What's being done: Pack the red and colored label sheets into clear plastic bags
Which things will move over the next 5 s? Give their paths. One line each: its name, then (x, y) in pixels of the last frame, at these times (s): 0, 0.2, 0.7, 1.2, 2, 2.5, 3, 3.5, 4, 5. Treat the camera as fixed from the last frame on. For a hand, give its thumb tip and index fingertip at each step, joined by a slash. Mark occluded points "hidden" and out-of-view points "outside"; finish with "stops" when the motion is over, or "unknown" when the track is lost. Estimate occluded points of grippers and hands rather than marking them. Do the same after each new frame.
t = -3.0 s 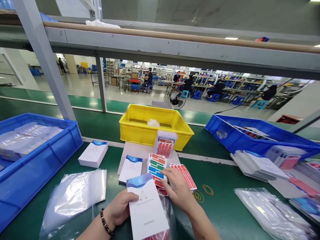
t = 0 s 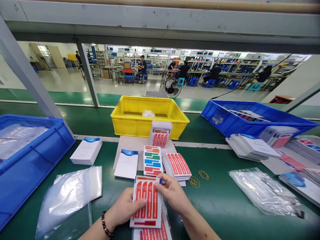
red label sheet: (146, 201) (160, 171) (154, 187) (150, 193) (149, 225) (148, 228) (152, 225) (152, 225) (152, 225) hidden
clear plastic bag: (153, 228) (151, 215) (150, 222) (151, 220) (149, 216) (148, 218) (151, 218) (151, 218) (151, 218) hidden
clear plastic bag: hidden hidden hidden hidden hidden hidden (64, 217) (59, 221) (77, 207) (124, 196)
left hand: (148, 199)/(151, 198) (147, 204)/(146, 209) (147, 201)/(145, 208) (145, 196)/(144, 203) (144, 192)/(140, 197) (147, 196)/(143, 200) (128, 178)/(130, 174) (82, 205)/(86, 215) (92, 223)/(88, 236) (143, 194)/(140, 198)
right hand: (156, 180)/(157, 179) (171, 166)/(172, 165) (164, 171)/(164, 169) (158, 176)/(157, 170) (151, 194)/(151, 195) (146, 195)/(147, 201) (153, 185)/(150, 181) (149, 210)/(144, 195) (135, 214)/(133, 211) unknown

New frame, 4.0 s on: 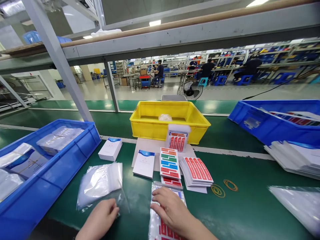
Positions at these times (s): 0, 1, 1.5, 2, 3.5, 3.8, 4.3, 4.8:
clear plastic bag: (105, 190) (142, 188) (142, 188) (150, 189) (165, 199) (162, 205) (184, 207) (184, 207)
white card with blue header: (144, 163) (144, 163) (144, 163) (144, 163) (144, 163) (143, 163) (152, 173) (159, 187)
left hand: (117, 206)/(113, 215) (160, 190)/(157, 194) (157, 190)/(156, 193) (167, 191)/(157, 198) (156, 196)/(154, 201) (159, 211)/(155, 209) (142, 165)/(158, 175) (157, 189)/(166, 182)

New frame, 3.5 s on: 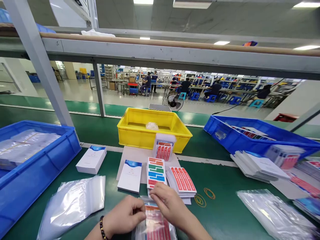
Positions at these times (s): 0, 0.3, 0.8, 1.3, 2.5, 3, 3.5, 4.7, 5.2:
clear plastic bag: (154, 220) (151, 229) (174, 230) stops
white card with blue header: (130, 175) (129, 176) (138, 189) (146, 206) (164, 212) (164, 212) (163, 211) stops
multicolored label sheet: (157, 173) (157, 173) (157, 173) (157, 174) (149, 210) (149, 210) (147, 209) stops
left hand: (143, 218)/(141, 224) (147, 237)/(142, 235) (129, 180)/(146, 190) (147, 210)/(155, 199) (151, 197)/(152, 203) (153, 197)/(153, 203) (151, 196)/(153, 202) (151, 195)/(152, 202) (150, 194)/(151, 199)
right hand: (152, 196)/(150, 201) (132, 193)/(130, 184) (154, 193)/(147, 191) (161, 166)/(161, 161) (180, 176)/(185, 182) (177, 179)/(184, 184) (184, 178)/(189, 185) (189, 193)/(187, 188) (196, 190)/(187, 187)

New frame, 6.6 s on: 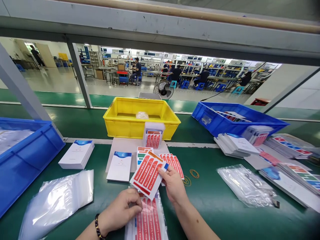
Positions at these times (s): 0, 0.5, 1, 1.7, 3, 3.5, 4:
red label sheet: (149, 174) (147, 175) (144, 186) (140, 222) (142, 224) stops
left hand: (139, 207)/(139, 212) (140, 200)/(138, 205) (140, 197)/(138, 202) (138, 191)/(134, 193) (134, 193)/(137, 190) (134, 197)/(138, 193) (138, 194)/(135, 196)
right hand: (159, 167)/(158, 162) (157, 169)/(157, 164) (152, 175)/(153, 166) (145, 193)/(142, 186) (145, 192)/(146, 196) stops

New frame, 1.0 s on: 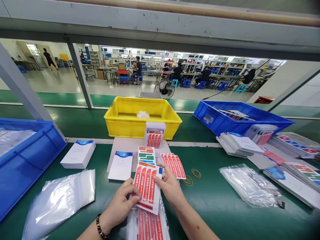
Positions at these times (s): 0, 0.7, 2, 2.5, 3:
clear plastic bag: (147, 219) (142, 214) (144, 215) stops
red label sheet: (146, 186) (142, 222) (144, 223) stops
left hand: (142, 196)/(140, 202) (139, 191)/(135, 193) (135, 192)/(138, 190) (135, 196)/(140, 193) (139, 193)/(136, 195)
right hand: (153, 175)/(155, 165) (146, 192)/(144, 186) (146, 192)/(147, 196) stops

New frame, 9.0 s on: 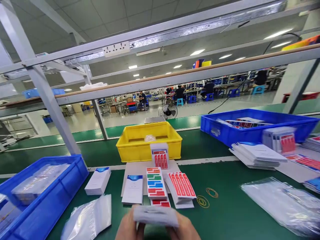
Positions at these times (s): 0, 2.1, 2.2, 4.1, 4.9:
clear plastic bag: hidden hidden hidden (88, 218) (140, 211)
right hand: (167, 215)/(156, 208) (152, 198)/(148, 197) (152, 203)/(147, 201) (148, 216)/(146, 221) (150, 220)/(147, 205)

